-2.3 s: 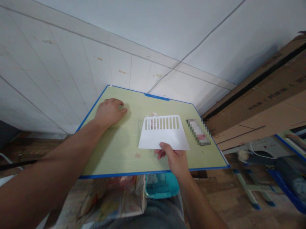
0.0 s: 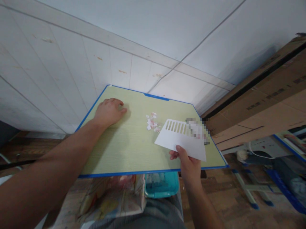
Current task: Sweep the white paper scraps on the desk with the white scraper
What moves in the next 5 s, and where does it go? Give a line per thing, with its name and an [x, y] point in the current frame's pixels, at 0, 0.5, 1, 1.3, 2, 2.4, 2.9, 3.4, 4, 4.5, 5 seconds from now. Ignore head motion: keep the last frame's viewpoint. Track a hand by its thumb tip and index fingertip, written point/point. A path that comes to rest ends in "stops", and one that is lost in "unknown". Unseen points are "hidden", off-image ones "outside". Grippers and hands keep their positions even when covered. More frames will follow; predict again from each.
white slotted plastic scraper: [181, 138] [170, 132] [165, 134] [168, 138] [168, 145] [167, 145] [164, 146] [167, 143] [176, 133] [171, 133] [169, 139]
right hand: [175, 145]/[173, 154] [164, 139]/[162, 147] [162, 143]/[161, 151] [164, 149]/[163, 159] [165, 156]/[165, 169] [165, 156]/[164, 168] [161, 158]/[161, 170] [166, 152]/[165, 162] [170, 140]/[168, 148] [167, 141]/[166, 149] [166, 149]/[165, 158]

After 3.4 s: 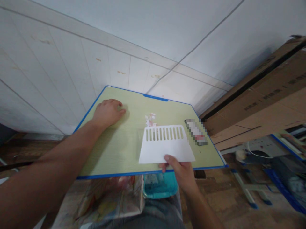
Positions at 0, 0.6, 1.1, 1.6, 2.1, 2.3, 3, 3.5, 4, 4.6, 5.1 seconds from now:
white slotted plastic scraper: [165, 144] [174, 134] [170, 133] [168, 140] [167, 142] [168, 142] [162, 144] [160, 147] [180, 131] [170, 106] [163, 106]
left hand: [124, 109]/[121, 107] [124, 109]/[121, 106] [123, 109]/[121, 106] [124, 109]/[121, 106] [124, 109]/[121, 106] [124, 109]/[121, 107] [124, 109]/[121, 106] [124, 109]/[121, 106] [118, 105]/[117, 104] [113, 101]/[112, 101] [113, 103]/[112, 102]
right hand: [164, 152]/[164, 162] [168, 140]/[166, 149] [166, 142]/[164, 149] [164, 149]/[163, 159] [164, 152]/[163, 164] [163, 152]/[161, 162] [160, 155]/[160, 166] [158, 158]/[160, 167] [176, 136]/[175, 136] [166, 108]/[167, 110] [160, 112]/[159, 114]

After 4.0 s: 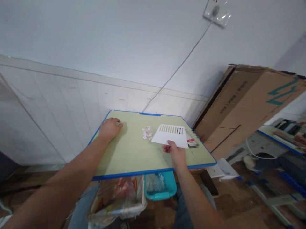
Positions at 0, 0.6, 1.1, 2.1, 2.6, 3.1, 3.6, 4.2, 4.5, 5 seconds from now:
white slotted plastic scraper: [170, 135] [161, 118] [156, 119] [154, 123] [158, 119] [151, 127] [150, 128] [145, 134] [142, 135] [143, 135]
left hand: [121, 123]/[120, 123] [117, 121]/[116, 121] [117, 122]/[116, 122] [127, 121]/[125, 119] stops
right hand: [167, 139]/[168, 140] [158, 120]/[160, 121] [154, 124]/[154, 125] [154, 128]/[155, 131] [155, 126]/[157, 130] [151, 132]/[154, 135] [149, 135]/[153, 138] [145, 139]/[149, 143] [143, 142]/[147, 144] [143, 144]/[147, 145]

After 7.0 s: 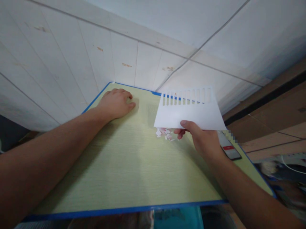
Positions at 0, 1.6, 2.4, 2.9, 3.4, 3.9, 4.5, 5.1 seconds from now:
white slotted plastic scraper: [189, 110] [196, 113] [188, 113] [184, 113] [193, 120] [186, 120] [187, 122] [188, 123]
left hand: [134, 103]/[132, 99] [131, 103]/[129, 101] [114, 124]/[116, 115] [114, 124]/[115, 116] [114, 124]/[115, 116] [113, 125]/[115, 116] [112, 124]/[113, 115] [113, 122]/[113, 114]
right hand: [178, 122]/[180, 131] [190, 119]/[191, 119] unknown

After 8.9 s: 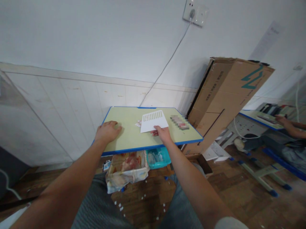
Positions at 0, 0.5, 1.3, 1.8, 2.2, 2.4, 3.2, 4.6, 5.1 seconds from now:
white slotted plastic scraper: [154, 121] [153, 120] [155, 122] [154, 122] [155, 124] [152, 125] [147, 126] [148, 131] [149, 131]
left hand: [119, 126]/[116, 123] [119, 126]/[116, 123] [119, 122]/[115, 121] [121, 113]/[117, 111] [119, 114]/[117, 113] [121, 115]/[117, 114] [122, 115]/[118, 114] stops
right hand: [152, 126]/[154, 125] [151, 127]/[153, 126] [153, 128]/[153, 128] [153, 129]/[153, 134] [154, 130]/[154, 136] [152, 131]/[153, 137] [146, 133]/[148, 138] [147, 137]/[151, 142] [147, 138]/[151, 143]

